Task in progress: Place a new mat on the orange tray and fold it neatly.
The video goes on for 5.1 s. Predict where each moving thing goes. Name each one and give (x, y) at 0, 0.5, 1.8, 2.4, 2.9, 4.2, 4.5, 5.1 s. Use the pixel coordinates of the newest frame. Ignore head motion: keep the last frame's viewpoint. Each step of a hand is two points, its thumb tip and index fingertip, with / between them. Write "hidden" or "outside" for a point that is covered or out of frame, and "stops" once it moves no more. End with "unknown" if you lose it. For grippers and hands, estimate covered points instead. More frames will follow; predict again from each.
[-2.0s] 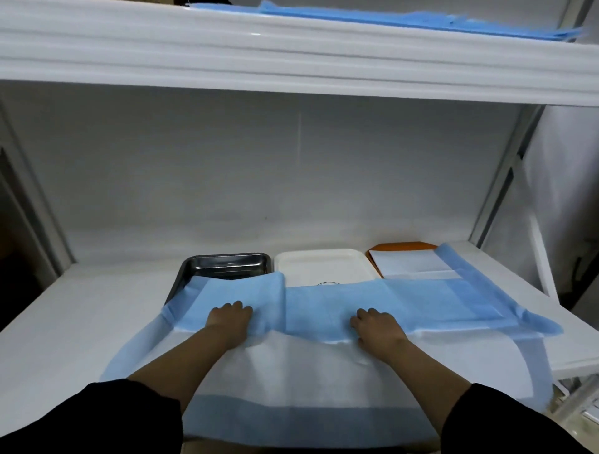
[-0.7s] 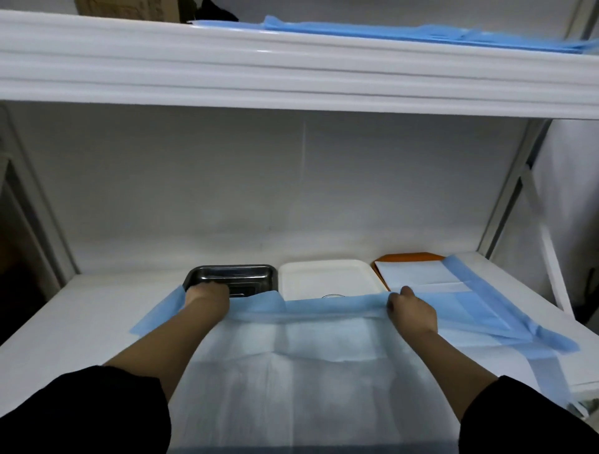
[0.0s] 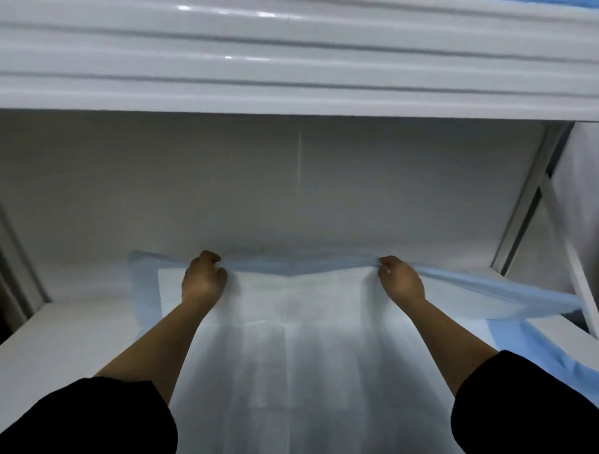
white absorbent pad with blue border: (314, 360) (312, 348) (321, 412) (321, 414) (323, 421) (321, 397) (316, 401) (329, 390)
left hand: (220, 268)/(216, 258) (248, 303)/(237, 261) outside/(327, 409) outside outside (348, 440)/(340, 429) (353, 427)/(342, 421) (316, 394)/(308, 419)
right hand: (383, 267)/(381, 258) (346, 314)/(352, 279) outside/(355, 415) outside outside outside/(388, 428) (380, 446)/(386, 433) (410, 413)/(388, 383)

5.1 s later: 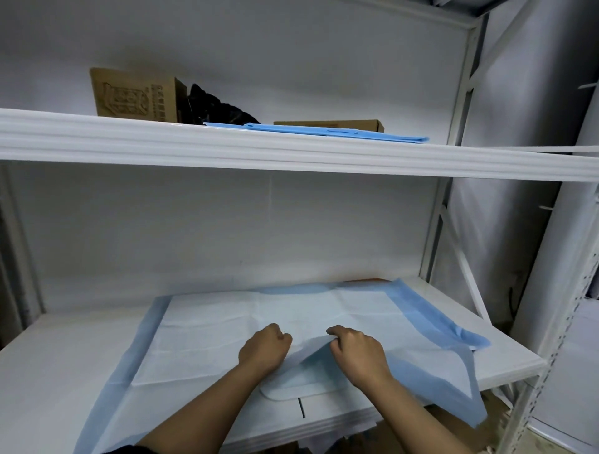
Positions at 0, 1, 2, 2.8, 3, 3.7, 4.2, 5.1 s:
white absorbent pad with blue border: (290, 328) (286, 338) (324, 344) (348, 327) (343, 324) (321, 299) (328, 310) (326, 314)
left hand: (282, 331)/(277, 343) (305, 336)/(295, 341) (334, 298)/(344, 275) (313, 265)/(308, 272) (298, 251)/(288, 258) (281, 224)/(279, 230) (291, 227)/(286, 233) (312, 228)/(298, 235)
right hand: (338, 334)/(327, 323) (341, 319)/(331, 307) (385, 283)/(371, 276) (422, 246)/(413, 239) (426, 243)/(417, 244) (425, 229)/(420, 223) (445, 241)/(440, 239) (362, 231)/(363, 237)

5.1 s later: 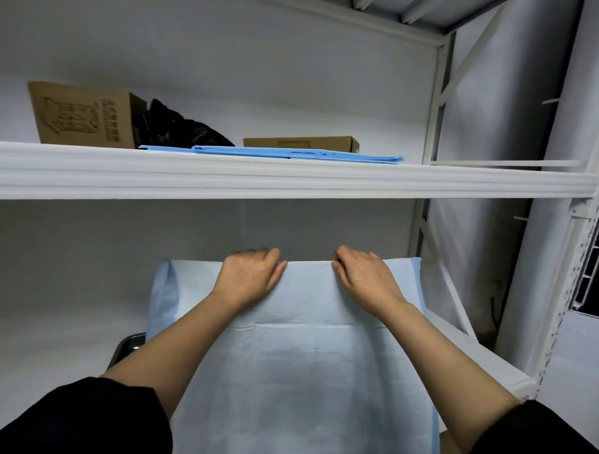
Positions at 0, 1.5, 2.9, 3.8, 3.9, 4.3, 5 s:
white absorbent pad with blue border: (299, 356) (264, 357) (266, 367) (266, 370) (265, 367) (267, 371) (280, 383)
left hand: (282, 256)/(267, 264) (184, 268)/(174, 259) (191, 250)/(197, 259) (215, 248)/(219, 234) (260, 278)/(264, 254) (246, 265)/(241, 267) (227, 255)/(224, 259)
right hand: (337, 257)/(339, 263) (280, 265)/(294, 274) (286, 269)/(298, 280) (284, 265)/(295, 272) (278, 266)/(289, 271) (306, 289)/(310, 277) (342, 263)/(349, 269)

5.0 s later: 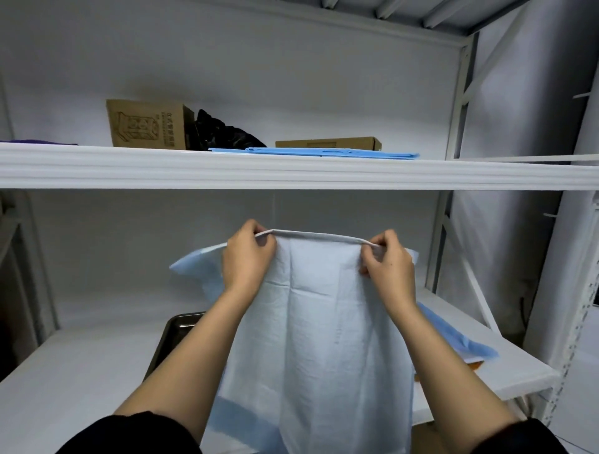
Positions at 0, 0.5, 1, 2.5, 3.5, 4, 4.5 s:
white absorbent pad with blue border: (314, 342) (312, 325) (308, 326) (291, 354) (289, 363) (291, 368) (293, 363)
left hand: (269, 237)/(267, 240) (256, 210)/(262, 202) (246, 228)/(255, 207) (278, 318)/(274, 289) (361, 387)/(349, 352) unknown
right hand: (366, 246)/(372, 250) (387, 223)/(394, 229) (368, 223)/(368, 217) (317, 317)/(313, 298) (393, 359)/(406, 349) (408, 370)/(407, 375) (417, 381)/(413, 389)

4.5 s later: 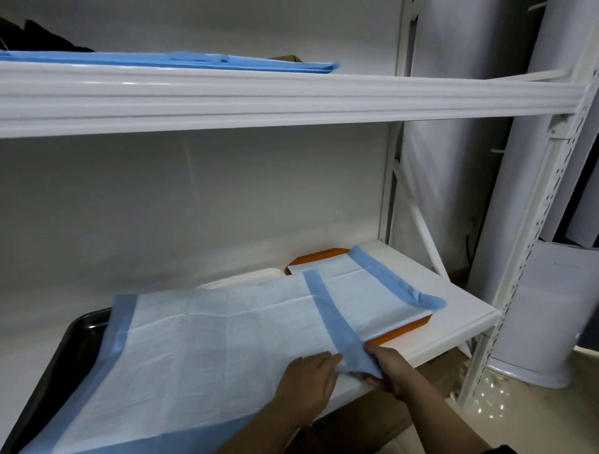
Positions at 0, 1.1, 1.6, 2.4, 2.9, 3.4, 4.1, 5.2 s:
white absorbent pad with blue border: (220, 360) (210, 367) (213, 364) (182, 385) (156, 397) (161, 396) (177, 383) (230, 357)
left hand: (336, 365)/(341, 343) (330, 352)/(323, 321) (351, 358)/(334, 328) (158, 293)/(180, 306) (104, 409)/(112, 404) (79, 428)/(76, 430) (129, 361)/(91, 375) (159, 334)/(176, 324)
right hand: (365, 352)/(361, 360) (357, 308)/(349, 313) (352, 322)/(349, 325) (178, 341)/(174, 321) outside/(106, 410) (186, 399)/(219, 367) (231, 347)/(234, 350) (277, 298)/(263, 293)

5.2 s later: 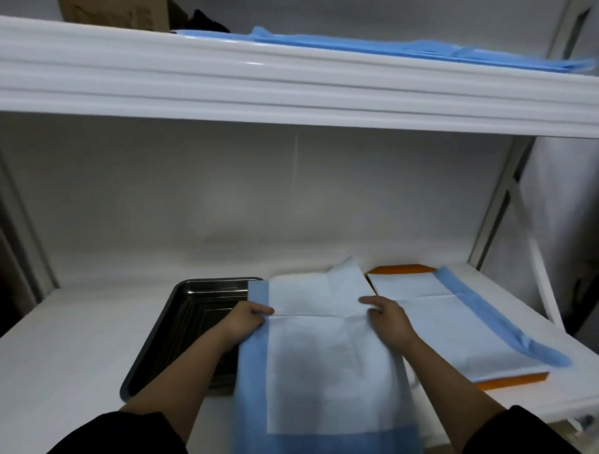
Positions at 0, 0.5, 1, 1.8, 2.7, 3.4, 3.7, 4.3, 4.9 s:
white absorbent pad with blue border: (320, 360) (335, 340) (334, 338) (331, 331) (334, 335) (330, 340) (333, 343) (345, 344) (342, 346)
left hand: (257, 320)/(271, 313) (286, 329)/(286, 314) (284, 318)/(287, 314) (280, 325)/(277, 318) (336, 338)/(325, 313) (330, 334)/(317, 310) (321, 339)/(308, 324) (342, 415)/(317, 381) (344, 421)/(303, 376)
right hand: (374, 311)/(358, 302) (385, 326)/(375, 314) (376, 314)/(374, 321) (374, 314)/(371, 303) (351, 324)/(352, 305) (350, 328)/(346, 309) (361, 338)/(359, 326) (378, 408)/(365, 372) (381, 406)/(392, 371)

